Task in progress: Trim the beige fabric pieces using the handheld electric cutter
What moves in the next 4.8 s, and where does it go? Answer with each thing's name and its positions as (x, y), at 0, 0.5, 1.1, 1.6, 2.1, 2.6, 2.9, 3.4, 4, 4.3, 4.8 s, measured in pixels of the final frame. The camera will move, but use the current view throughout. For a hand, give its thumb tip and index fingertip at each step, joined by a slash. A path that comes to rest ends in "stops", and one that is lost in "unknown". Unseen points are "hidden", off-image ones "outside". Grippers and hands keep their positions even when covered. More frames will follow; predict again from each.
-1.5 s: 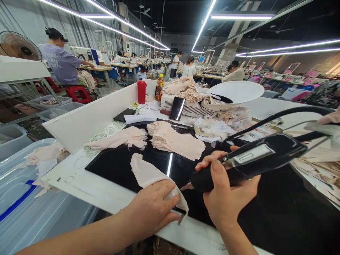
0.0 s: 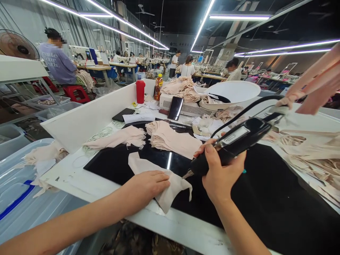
black handheld electric cutter: (229, 145) (259, 167) (254, 172) (265, 177) (263, 177) (262, 174) (255, 164) (249, 158) (254, 172) stops
beige fabric piece: (158, 178) (152, 183) (155, 189) (154, 190) (150, 184) (149, 185) (149, 185) (149, 185) (153, 197) (158, 202) (160, 202)
left hand: (159, 185)/(170, 188) (161, 189)/(162, 184) (169, 168)/(174, 172) (165, 166)/(168, 155) (181, 210)/(183, 209) (178, 205)/(182, 200) (177, 206)/(182, 199) (177, 206)/(182, 201) (185, 223)/(185, 207) (167, 186)/(172, 184) (175, 192)/(181, 194)
right hand: (205, 143)/(223, 141) (218, 166)/(236, 155) (213, 171)/(232, 159) (218, 175)/(238, 163) (218, 174)/(238, 163) (220, 173)/(239, 161) (213, 162)/(234, 153) (209, 156)/(230, 148) (212, 169)/(233, 159) stops

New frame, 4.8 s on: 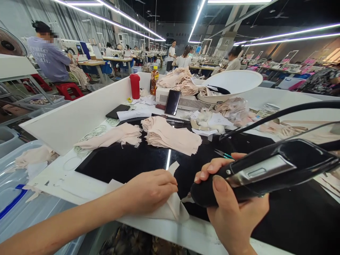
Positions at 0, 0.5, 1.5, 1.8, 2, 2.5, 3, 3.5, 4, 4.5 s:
black handheld electric cutter: (258, 172) (259, 172) (242, 157) (250, 163) (252, 165) (251, 166) (249, 165) (242, 156) (233, 148) (226, 147)
beige fabric piece: (157, 202) (154, 195) (155, 195) (158, 199) (161, 208) (158, 206) (160, 209) stops
left hand: (172, 191)/(178, 193) (176, 208)/(179, 202) (175, 211)/(180, 203) (178, 213)/(181, 199) (173, 187)/(179, 189) (169, 187)/(173, 188) (169, 212)/(176, 197) (169, 213)/(176, 197) (169, 211)/(175, 196) (169, 209)/(175, 195)
right hand: (210, 171)/(233, 158) (211, 171)/(233, 158) (202, 156)/(227, 147) (205, 160)/(229, 150) (207, 164)/(230, 152) (206, 165)/(231, 154) (206, 164)/(232, 153) (202, 154)/(226, 147) (198, 147)/(217, 144) (194, 147)/(214, 142)

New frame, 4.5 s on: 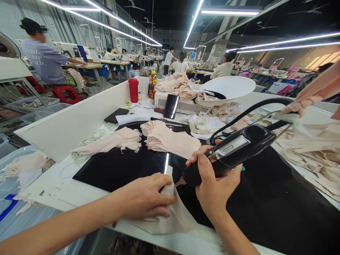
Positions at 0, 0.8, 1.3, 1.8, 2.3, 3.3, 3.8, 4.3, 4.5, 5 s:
black handheld electric cutter: (229, 154) (220, 148) (237, 140) (294, 138) stops
beige fabric piece: (165, 216) (164, 216) (163, 207) (170, 215) (172, 198) (172, 140) stops
beige fabric piece: (112, 140) (112, 140) (112, 140) (112, 140) (112, 140) (112, 140) (108, 141) (101, 146) (98, 147) (121, 182)
left hand: (171, 217)/(177, 201) (170, 217)/(178, 200) (161, 179)/(175, 177) (169, 181)/(171, 191) (152, 155)/(154, 153) (158, 121)/(156, 121) (124, 132)/(121, 134) (120, 136)/(118, 133) (120, 135)/(118, 133) (141, 159)/(145, 163)
right hand: (196, 153)/(216, 148) (194, 146)/(209, 145) (210, 144)/(222, 139) (190, 165)/(181, 164) (167, 172)/(159, 175) (186, 136)/(185, 132) (183, 145)/(179, 142) (170, 157)/(166, 156) (166, 161)/(163, 161) (156, 158)/(148, 160)

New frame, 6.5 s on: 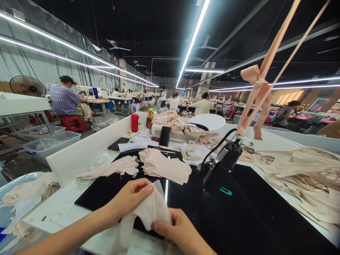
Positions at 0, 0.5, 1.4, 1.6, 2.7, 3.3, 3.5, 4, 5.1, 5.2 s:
black handheld electric cutter: (223, 163) (223, 163) (231, 167) (225, 161) (202, 160) stops
beige fabric piece: (146, 210) (149, 216) (150, 221) (149, 217) (153, 230) (151, 226) stops
left hand: (157, 186)/(153, 195) (163, 190)/(164, 191) (178, 230)/(184, 227) (175, 221)/(182, 215) (190, 230)/(186, 216) (187, 226)/(185, 217) (187, 225)/(185, 217) (186, 227)/(184, 218) (186, 230)/(186, 224) (185, 229)/(185, 223)
right hand: (152, 224)/(154, 230) (168, 234)/(174, 239) (210, 178)/(224, 164) (204, 162)/(216, 158) (192, 161)/(198, 155) (194, 161)/(199, 160) (193, 161)/(198, 159) stops

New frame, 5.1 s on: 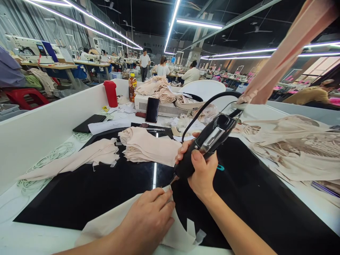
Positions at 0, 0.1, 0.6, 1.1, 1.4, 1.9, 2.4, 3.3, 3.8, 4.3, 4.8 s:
black handheld electric cutter: (206, 145) (206, 145) (207, 145) (210, 146) (206, 147) (202, 148) (222, 155) (242, 167) (245, 168) stops
beige fabric piece: (137, 217) (136, 217) (137, 217) (137, 217) (137, 218) (137, 219) (136, 201) (132, 195) (131, 194) (132, 196) (133, 196)
left hand: (176, 215)/(176, 208) (176, 214)/(175, 207) (176, 214)/(175, 205) (176, 214)/(175, 207) (175, 213)/(172, 211) (175, 213)/(173, 206) (160, 187)/(160, 180) (180, 201)/(179, 203) (182, 196)/(177, 202) (179, 193)/(178, 202) (180, 198)/(176, 206)
right hand: (191, 148)/(195, 136) (190, 148)/(194, 136) (193, 149)/(197, 136) (192, 149)/(196, 138) (189, 149)/(194, 140) (184, 151)/(191, 141) (201, 159)/(204, 145) (217, 172)/(220, 155) (219, 174)/(221, 156) stops

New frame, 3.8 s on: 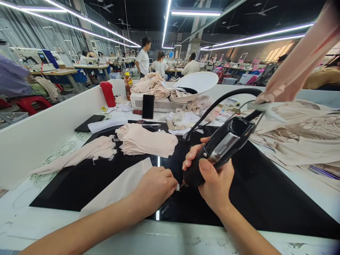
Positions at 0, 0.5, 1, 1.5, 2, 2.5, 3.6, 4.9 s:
black handheld electric cutter: (220, 150) (221, 150) (222, 151) (223, 149) (223, 145) (224, 146) (227, 150) (213, 142)
left hand: (176, 184)/(172, 190) (174, 181)/(173, 190) (174, 186)/(170, 192) (174, 187)/(170, 196) (174, 186)/(170, 196) (172, 188)/(171, 195) (166, 186)/(166, 189) (170, 194)/(166, 193)
right hand: (197, 157)/(203, 143) (197, 157)/(204, 143) (198, 157)/(205, 144) (200, 157)/(206, 143) (202, 150)/(209, 141) (201, 150)/(208, 140) (203, 157)/(209, 143) (191, 148)/(200, 137)

